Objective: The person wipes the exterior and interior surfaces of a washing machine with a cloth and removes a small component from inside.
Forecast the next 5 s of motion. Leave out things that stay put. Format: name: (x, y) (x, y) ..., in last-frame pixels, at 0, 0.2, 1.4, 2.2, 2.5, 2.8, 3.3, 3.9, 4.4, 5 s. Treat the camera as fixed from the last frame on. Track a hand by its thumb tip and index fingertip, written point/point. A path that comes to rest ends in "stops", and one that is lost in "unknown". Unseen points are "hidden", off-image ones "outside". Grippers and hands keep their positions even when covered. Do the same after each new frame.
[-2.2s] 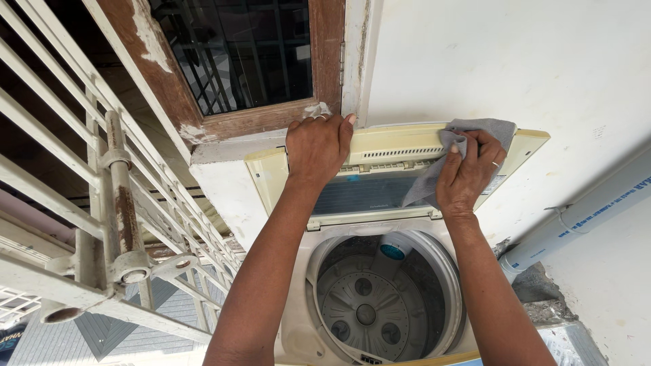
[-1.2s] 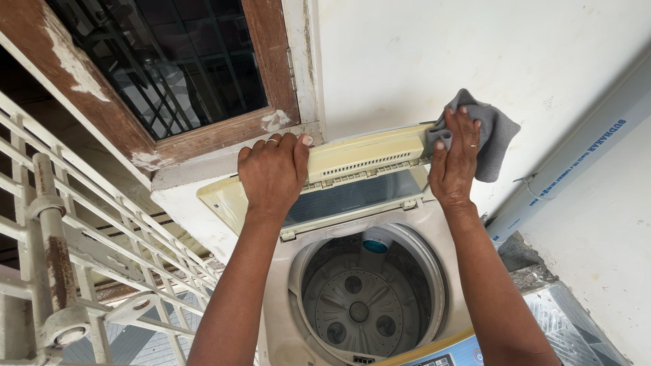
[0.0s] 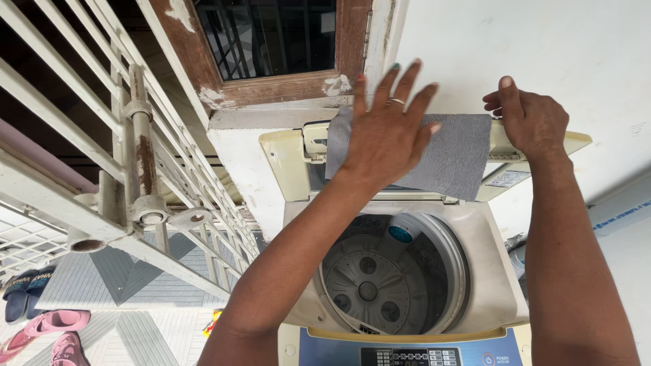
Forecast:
grey cleaning cloth: (422, 153) (405, 146) (299, 163) (351, 175) (375, 166) (382, 166) (485, 173) (345, 213) (473, 187) (409, 154)
folding washing machine lid with glass window: (412, 168) (410, 170) (416, 156) (414, 152) (416, 148) (408, 147) (406, 152) stops
left hand: (435, 127)/(428, 85) (436, 130)/(427, 100) (321, 184)/(310, 160) (350, 197)/(351, 185) (334, 150)/(336, 134) (366, 119)/(353, 88) (362, 116)/(352, 88) (362, 121)/(352, 94) (358, 121)/(350, 96) (357, 123)/(351, 100)
right hand: (507, 78)/(488, 109) (505, 85)/(491, 110) (521, 71)/(500, 97) (355, 209)/(356, 186) (352, 173)/(368, 152) (328, 184)/(325, 165) (458, 167)/(485, 151) (338, 217)/(337, 205) (439, 187)/(460, 181) (387, 163)/(383, 147)

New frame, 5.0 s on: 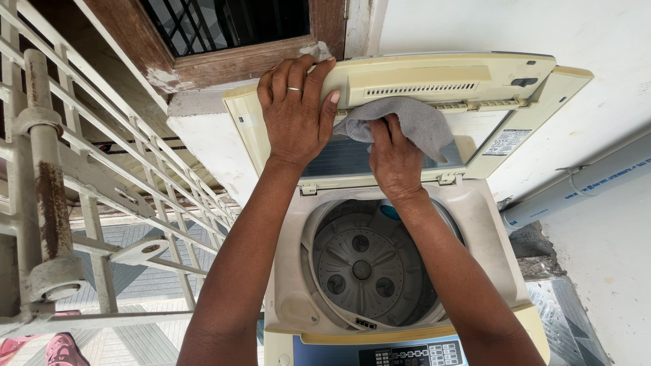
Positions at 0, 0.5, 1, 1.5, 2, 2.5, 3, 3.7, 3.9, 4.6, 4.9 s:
grey cleaning cloth: (402, 122) (537, 104) (452, 108) (386, 104) (498, 111) (536, 100) (411, 137) (404, 178) (461, 156) (349, 179) (473, 176)
left hand: (337, 90)/(329, 60) (338, 93)/(328, 64) (337, 95)/(329, 66) (337, 106)/(320, 78) (334, 103)/(323, 76) (333, 82)/(320, 52) (332, 78)/(319, 49) (334, 81)/(319, 51) (332, 80)/(318, 49) (334, 86)/(317, 58) (362, 95)/(323, 77)
right hand: (377, 134)/(371, 116) (547, 112)/(541, 88) (442, 105)/(449, 86) (325, 101)/(329, 77) (518, 57)/(508, 83) (533, 103)/(568, 78) (372, 142)/(404, 124) (396, 193)/(401, 174) (439, 162)/(465, 149) (352, 193)/(343, 184) (469, 193)/(468, 181)

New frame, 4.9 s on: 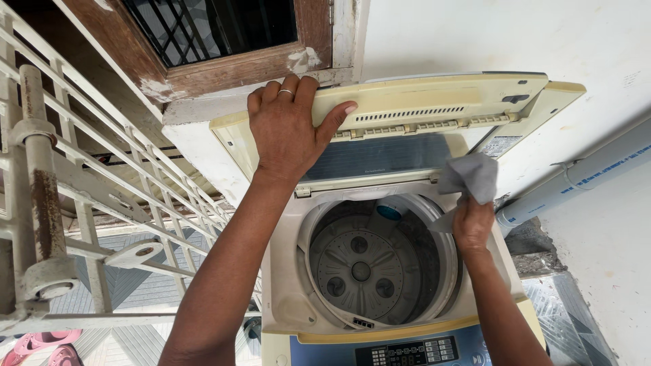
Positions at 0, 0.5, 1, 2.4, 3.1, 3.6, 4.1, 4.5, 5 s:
grey cleaning cloth: (469, 181) (483, 244) (437, 330) (412, 294) (386, 300) (458, 300) (338, 294) (348, 285) (399, 274)
folding washing machine lid with glass window: (389, 137) (402, 225) (389, 253) (383, 253) stops
left hand: (353, 108)/(315, 91) (370, 276)/(374, 235) (364, 342)/(370, 331) (347, 323)/(360, 323) (330, 305)/(322, 284) (377, 319)/(374, 293) (370, 328)/(365, 290) (389, 333)/(373, 290) (442, 321)/(427, 278)
right hand: (466, 198)/(465, 186) (448, 239)/(439, 221) (392, 326)/(398, 330) (457, 337)/(451, 322) (340, 312)/(344, 293) (438, 268)/(454, 249) (474, 280)/(484, 266) (490, 282)/(491, 275) (514, 291)/(501, 277)

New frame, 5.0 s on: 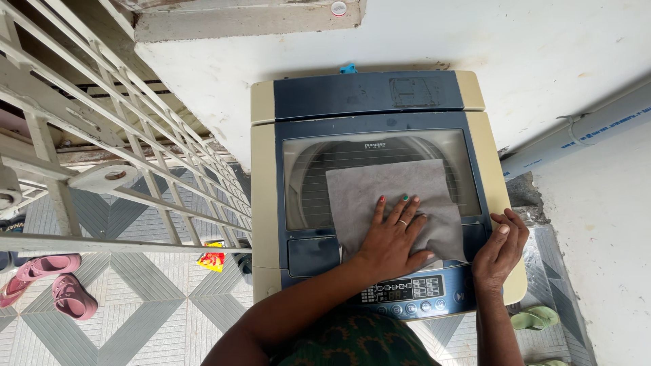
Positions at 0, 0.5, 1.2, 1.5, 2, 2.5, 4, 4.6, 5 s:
grey cleaning cloth: (393, 211) (289, 189) (313, 224) (381, 231) (306, 218) (294, 166) (428, 174) (294, 207) (301, 136)
left hand: (431, 255)/(420, 217) (307, 216)/(295, 185) (351, 264)/(336, 220) (418, 279)/(415, 234) (337, 239)/(324, 205) (310, 179)/(293, 149) (311, 234)/(295, 207) (311, 241)/(286, 210) (309, 234)/(296, 210)
right hand: (506, 227)/(494, 216) (501, 224)/(488, 216) (498, 222)/(482, 215) (500, 222)/(483, 215) (502, 225)/(484, 217) (501, 225)/(482, 219) (397, 162)/(405, 138) (275, 246)/(255, 225) (272, 144)/(262, 126)

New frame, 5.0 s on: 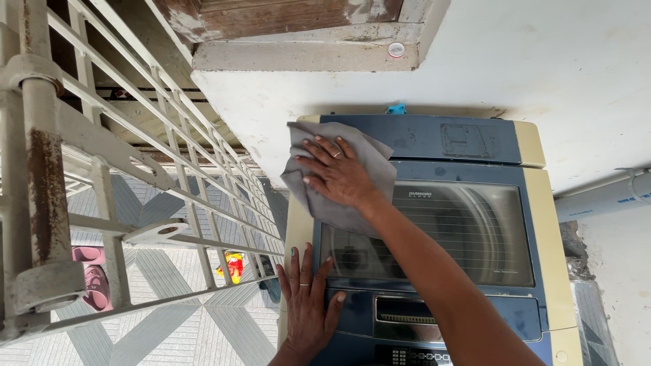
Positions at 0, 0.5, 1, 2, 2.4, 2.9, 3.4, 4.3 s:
grey cleaning cloth: (339, 175) (523, 180) (504, 177) (445, 153) (513, 190) (483, 195) (340, 188) (512, 219)
right hand: (307, 180)/(300, 160) (505, 151)/(518, 134) (480, 146)/(498, 131) (416, 129)/(422, 111) (514, 162)/(535, 147) (451, 166)/(471, 162) (297, 185)/(313, 156) (499, 196)/(518, 175)

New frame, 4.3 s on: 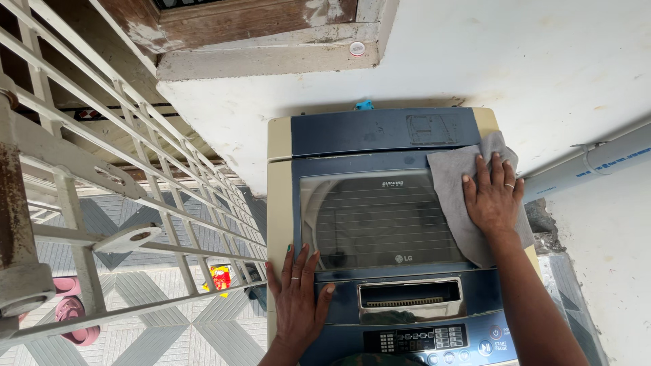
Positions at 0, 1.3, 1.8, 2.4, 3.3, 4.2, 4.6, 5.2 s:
grey cleaning cloth: (480, 198) (494, 275) (362, 282) (409, 291) (417, 297) (451, 325) (467, 288) (366, 285)
left hand: (330, 282)/(315, 253) (322, 286)/(305, 254) (314, 286)/(300, 254) (320, 286)/(306, 255) (379, 278)/(369, 248) (388, 307)/(402, 288) (371, 322)/(410, 307) (378, 334)/(374, 298)
right hand: (466, 178)/(481, 158) (457, 275)/(470, 246) (348, 316)/(352, 307) (375, 312)/(392, 299) (458, 290)/(469, 260) (512, 330)/(512, 303) (545, 319)/(564, 318) (346, 292)/(351, 272)

